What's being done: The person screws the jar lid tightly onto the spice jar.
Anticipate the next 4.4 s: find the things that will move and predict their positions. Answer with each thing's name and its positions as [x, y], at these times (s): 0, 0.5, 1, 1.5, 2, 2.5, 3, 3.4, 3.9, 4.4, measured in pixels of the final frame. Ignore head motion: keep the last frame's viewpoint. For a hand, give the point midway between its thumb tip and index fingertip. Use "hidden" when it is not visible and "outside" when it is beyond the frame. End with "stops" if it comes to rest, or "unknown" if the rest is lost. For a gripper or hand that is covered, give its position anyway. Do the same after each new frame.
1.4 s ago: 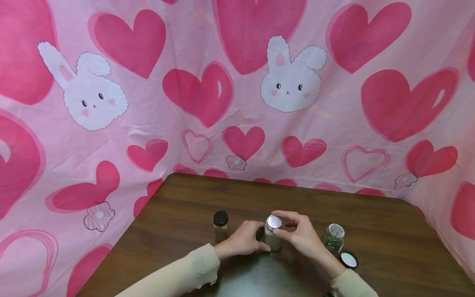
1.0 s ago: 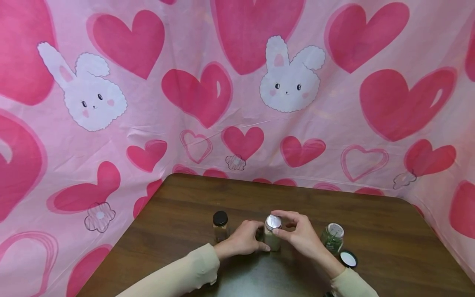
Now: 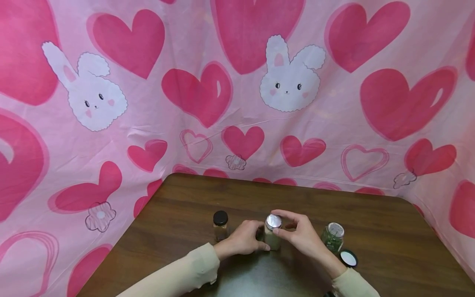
left hand: [271, 244] [271, 243] [266, 239] [260, 248] [271, 257] [283, 259] [294, 260] [300, 261] [304, 261] [308, 257]
right hand: [272, 223] [274, 222] [279, 223] [284, 226] [288, 229] [291, 232] [295, 237] [298, 238] [305, 241] [309, 243]

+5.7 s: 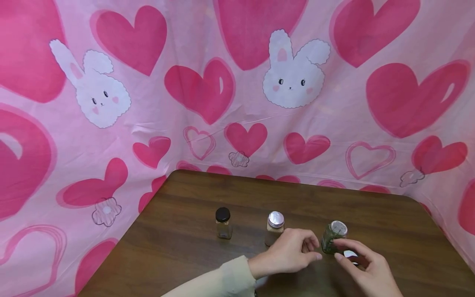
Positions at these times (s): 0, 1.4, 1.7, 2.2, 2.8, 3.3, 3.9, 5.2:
left hand: [322, 256] [332, 249] stops
right hand: [337, 251] [362, 250] [362, 251] [360, 253] [358, 253] [355, 256] [355, 258] [352, 257]

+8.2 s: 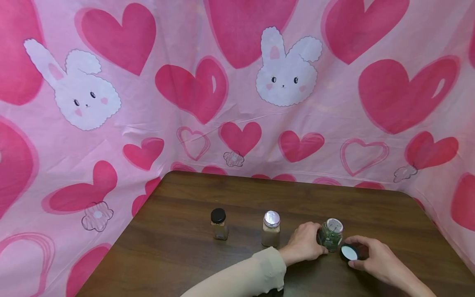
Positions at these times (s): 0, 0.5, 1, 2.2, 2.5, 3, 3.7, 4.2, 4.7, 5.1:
black jar lid with white liner: [349, 252] [349, 251] [351, 248] [352, 241] [353, 239] [352, 238] [352, 236] [353, 235] stops
right hand: [348, 256] [349, 254] [350, 251] [353, 245] [353, 244] [352, 242] [352, 240] [352, 239] stops

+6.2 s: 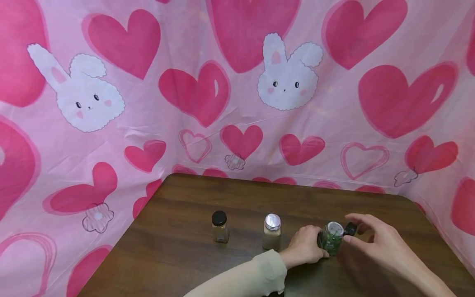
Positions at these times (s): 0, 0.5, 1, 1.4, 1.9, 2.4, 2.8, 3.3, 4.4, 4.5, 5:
black jar lid with white liner: [350, 230] [348, 228] [344, 225] [342, 224] [338, 225] [337, 226] stops
right hand: [347, 232] [345, 229] [342, 226] [340, 225] [336, 227] [333, 229] [331, 230] [330, 230] [335, 226] [337, 228] [339, 231]

